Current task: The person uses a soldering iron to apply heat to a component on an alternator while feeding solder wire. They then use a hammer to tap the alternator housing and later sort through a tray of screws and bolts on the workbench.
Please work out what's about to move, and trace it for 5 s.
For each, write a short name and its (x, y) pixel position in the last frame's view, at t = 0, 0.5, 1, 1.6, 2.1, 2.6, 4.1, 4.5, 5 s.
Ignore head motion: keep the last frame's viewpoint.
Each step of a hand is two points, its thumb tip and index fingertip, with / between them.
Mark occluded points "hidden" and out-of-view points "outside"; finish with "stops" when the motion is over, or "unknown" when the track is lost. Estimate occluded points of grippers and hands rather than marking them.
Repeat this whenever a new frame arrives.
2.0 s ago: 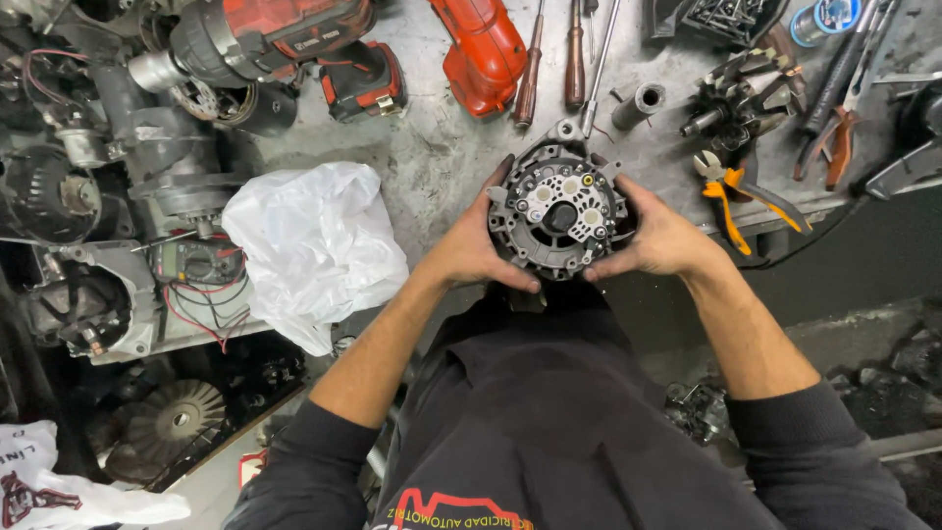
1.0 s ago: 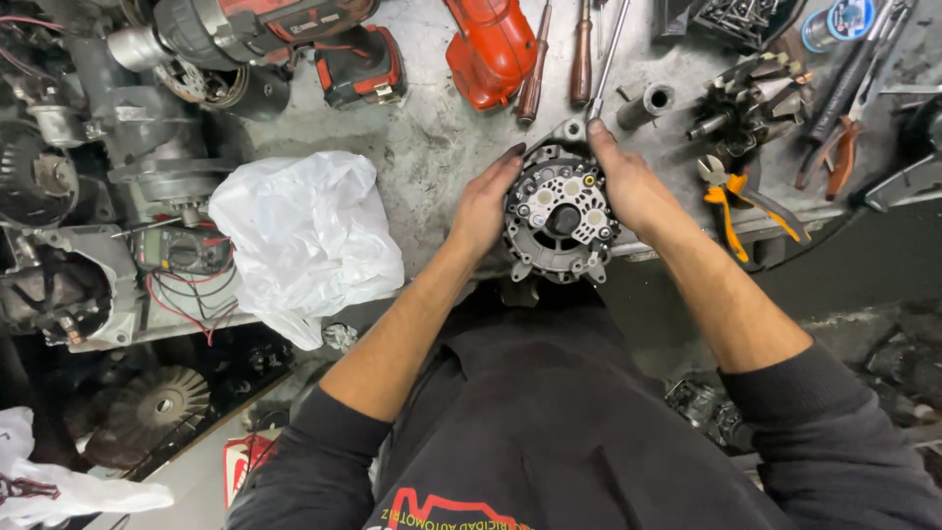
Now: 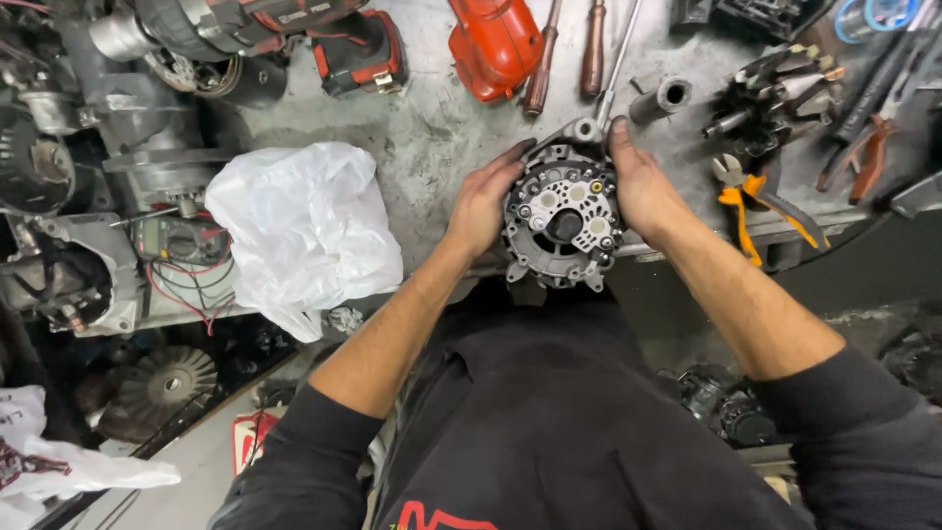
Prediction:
silver alternator with white rectifier plate: (562, 218) (576, 208) (575, 208) (564, 209) (567, 183) stops
large brown-handled screwdriver: (596, 29) (596, 29) (596, 29) (596, 29) (596, 29) (596, 29) outside outside (557, 246)
left hand: (512, 168)/(528, 145) (523, 163)/(534, 142) (541, 287)/(510, 172) (481, 147)/(513, 158) (511, 120)/(519, 127) (513, 119)/(515, 113) (455, 179)/(454, 163) (426, 200)/(432, 200) (576, 237)/(572, 214)
right hand: (620, 122)/(607, 150) (636, 123)/(639, 154) (607, 281)/(615, 183) (639, 147)/(600, 165) (649, 74)/(639, 129) (635, 87)/(630, 123) (584, 30)/(606, 7) outside (560, 306)/(575, 254)

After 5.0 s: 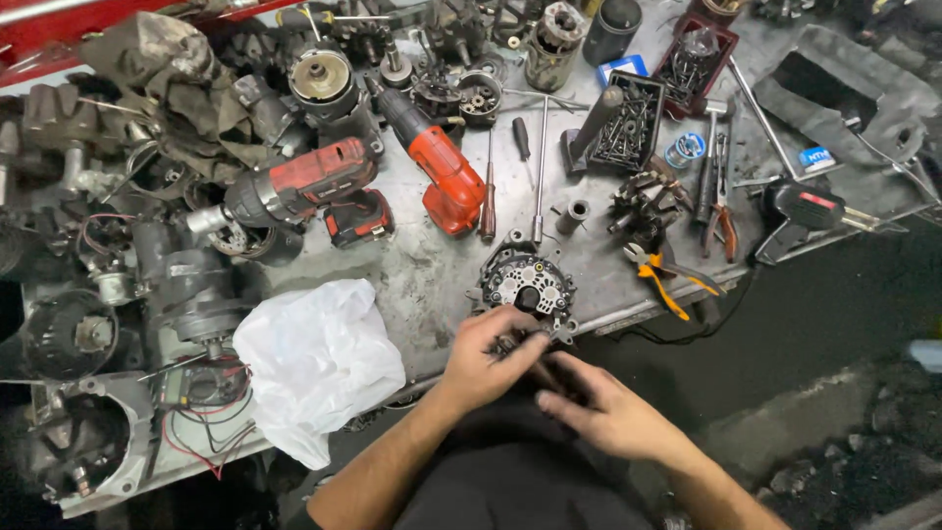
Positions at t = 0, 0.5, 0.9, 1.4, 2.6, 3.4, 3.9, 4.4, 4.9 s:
silver alternator with white rectifier plate: (527, 290) (527, 294) (526, 298) (527, 307) (540, 299) stops
large brown-handled screwdriver: (542, 368) (604, 269) (609, 257) (631, 285) (611, 304) (606, 327) (675, 340) (650, 312) (693, 373)
left hand: (540, 340)/(534, 326) (526, 358)/(486, 267) (520, 356)/(485, 270) (531, 379)/(489, 290) (555, 366)/(514, 273) (550, 354)/(548, 284) (552, 354)/(549, 285) (565, 359)/(541, 286) (577, 346)/(534, 277)
right hand: (546, 399)/(548, 358) (616, 301)/(624, 298) (602, 297)/(614, 297) (637, 318)/(646, 313) (619, 336)/(629, 331) (631, 367)/(641, 358) (639, 365)/(636, 368) (658, 350)/(651, 352) (658, 384)/(641, 386)

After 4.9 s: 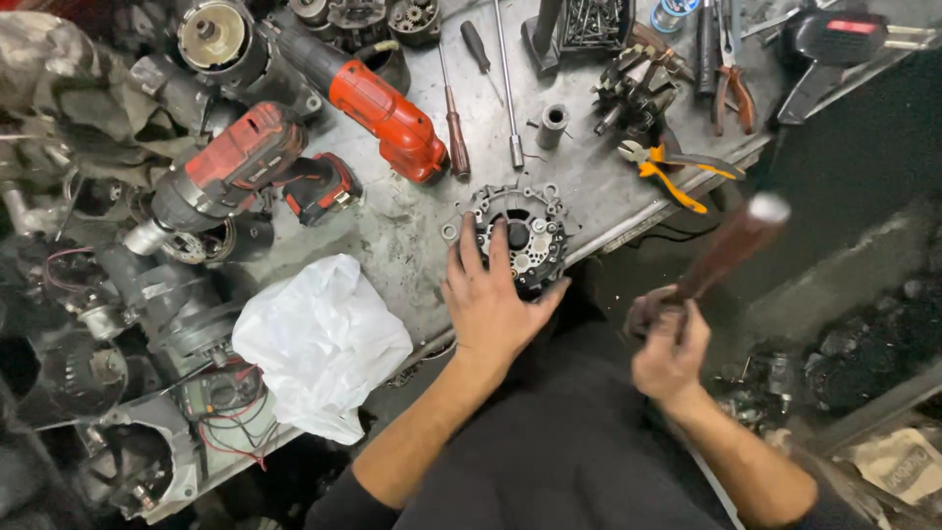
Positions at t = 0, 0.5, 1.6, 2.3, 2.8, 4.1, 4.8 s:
silver alternator with white rectifier plate: (514, 237) (503, 252) (503, 223) (504, 228) (501, 230) (506, 226) (504, 218)
large brown-handled screwdriver: (704, 274) (600, 259) (741, 208) (666, 240) (608, 263) (616, 263) (608, 277)
left hand: (562, 281)/(497, 220) (507, 328)/(487, 222) (540, 276)/(467, 213) (538, 272)/(466, 217) (539, 276)/(465, 218) (526, 278)/(476, 226) (523, 278)/(483, 229)
right hand: (655, 301)/(641, 306) (614, 297)/(615, 308) (696, 267)/(669, 284) (627, 295)/(614, 316) (608, 304)/(604, 313) (628, 298)/(627, 318) (619, 307)/(613, 329)

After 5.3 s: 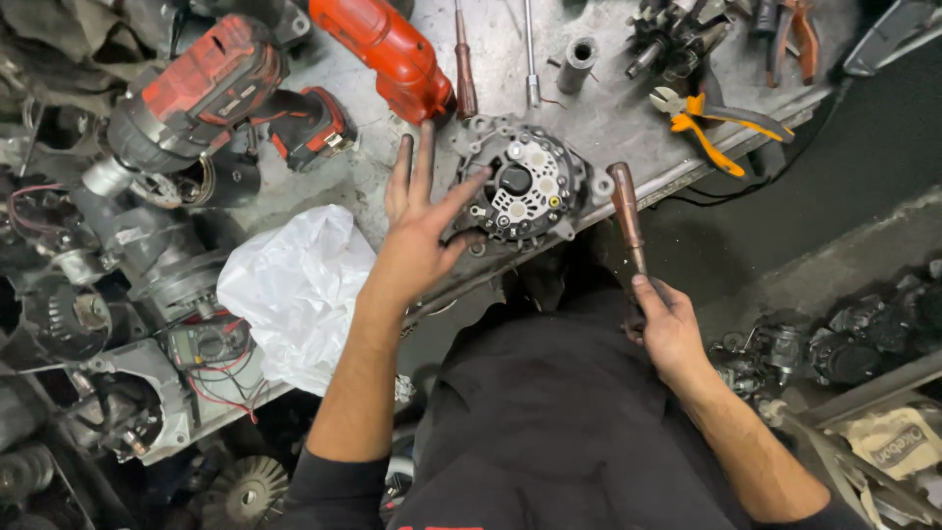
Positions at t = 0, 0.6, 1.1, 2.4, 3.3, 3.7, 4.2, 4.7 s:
silver alternator with white rectifier plate: (520, 183) (526, 173) (529, 178) (509, 218) (523, 216) (513, 225) (531, 201) (526, 198)
large brown-handled screwdriver: (633, 236) (656, 231) (660, 228) (624, 252) (708, 201) (710, 189) (680, 181) (615, 141)
left hand: (480, 244)/(487, 179) (555, 242)/(482, 167) (572, 243)/(497, 169) (479, 283)/(472, 150) (532, 284)/(506, 183) (514, 326)/(497, 191) (572, 261)/(500, 169) (554, 255)/(501, 152)
right hand: (636, 277)/(627, 300) (655, 272)/(647, 296) (656, 270)/(648, 293) (639, 294)/(637, 305) (695, 255)/(680, 256) (685, 239)/(680, 243) (677, 227)/(668, 233) (630, 201)/(637, 204)

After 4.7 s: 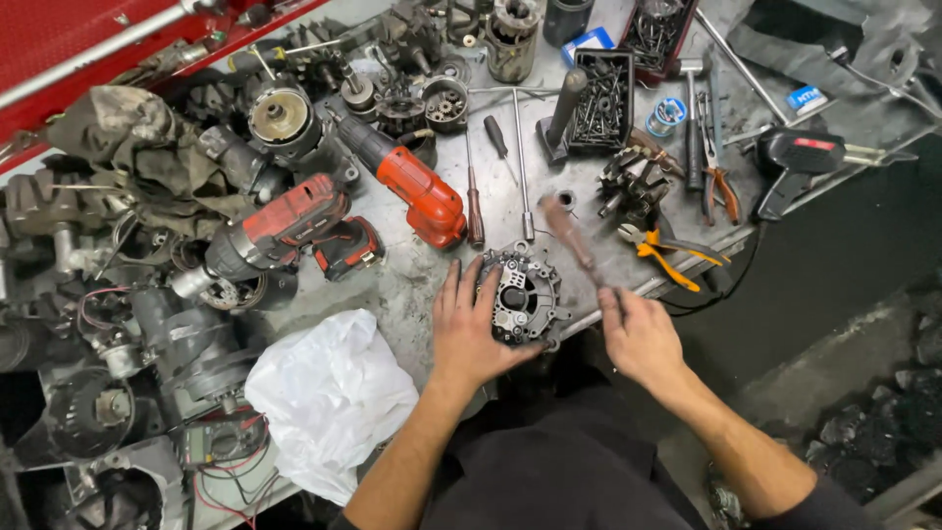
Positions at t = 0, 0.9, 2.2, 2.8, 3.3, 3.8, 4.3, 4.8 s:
large brown-handled screwdriver: (583, 255) (618, 261) (666, 290) (566, 280) (615, 245) (611, 275) (588, 299) (617, 292)
left hand: (542, 343)/(495, 263) (547, 351)/(480, 284) (505, 344)/(474, 318) (519, 355)/(488, 337) (521, 364)/(490, 346) (485, 362)/(466, 351) (488, 360)/(459, 312) (447, 338)/(428, 314)
right hand: (600, 299)/(608, 302) (628, 310)/(629, 324) (644, 339)/(631, 350) (598, 320)/(601, 315) (624, 293)/(629, 300) (627, 311)/(632, 324) (611, 343)/(613, 346) (626, 335)/(627, 340)

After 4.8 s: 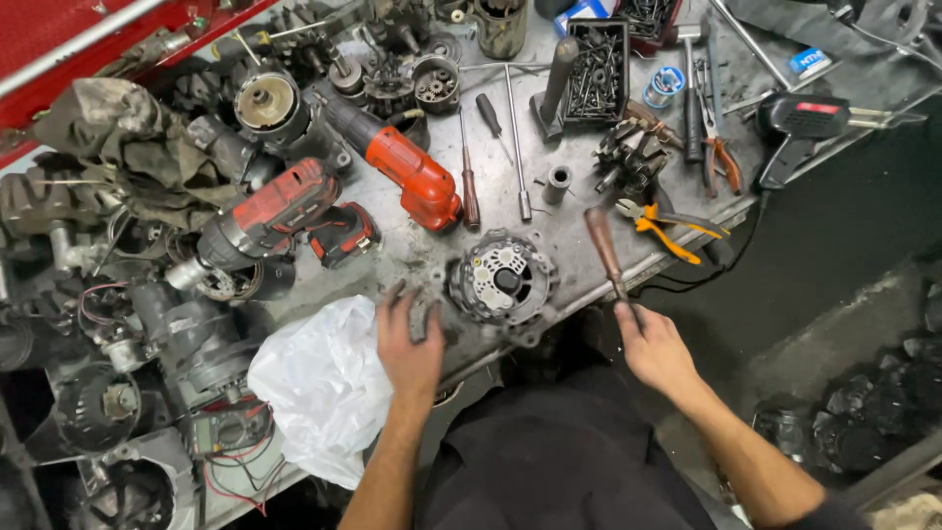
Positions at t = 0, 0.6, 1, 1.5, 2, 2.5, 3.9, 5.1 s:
silver alternator with white rectifier plate: (502, 281) (495, 275) (494, 274) (498, 265) (490, 282) (485, 285) (486, 292) (519, 242)
large brown-handled screwdriver: (611, 265) (563, 239) (560, 240) (555, 230) (551, 242) (554, 243) (574, 297) (619, 212)
left hand: (440, 313)/(420, 289) (473, 332)/(456, 321) (511, 333)/(460, 281) (499, 318)/(456, 235) (499, 338)/(446, 264) (462, 331)/(419, 272) (458, 353)/(446, 260) (526, 262)/(516, 257)
right hand: (620, 308)/(622, 314) (580, 272)/(595, 273) (576, 275)/(591, 269) (568, 272)/(585, 252) (585, 293)/(602, 275) (567, 279)/(584, 267) (612, 335)/(614, 336) (688, 232)/(705, 216)

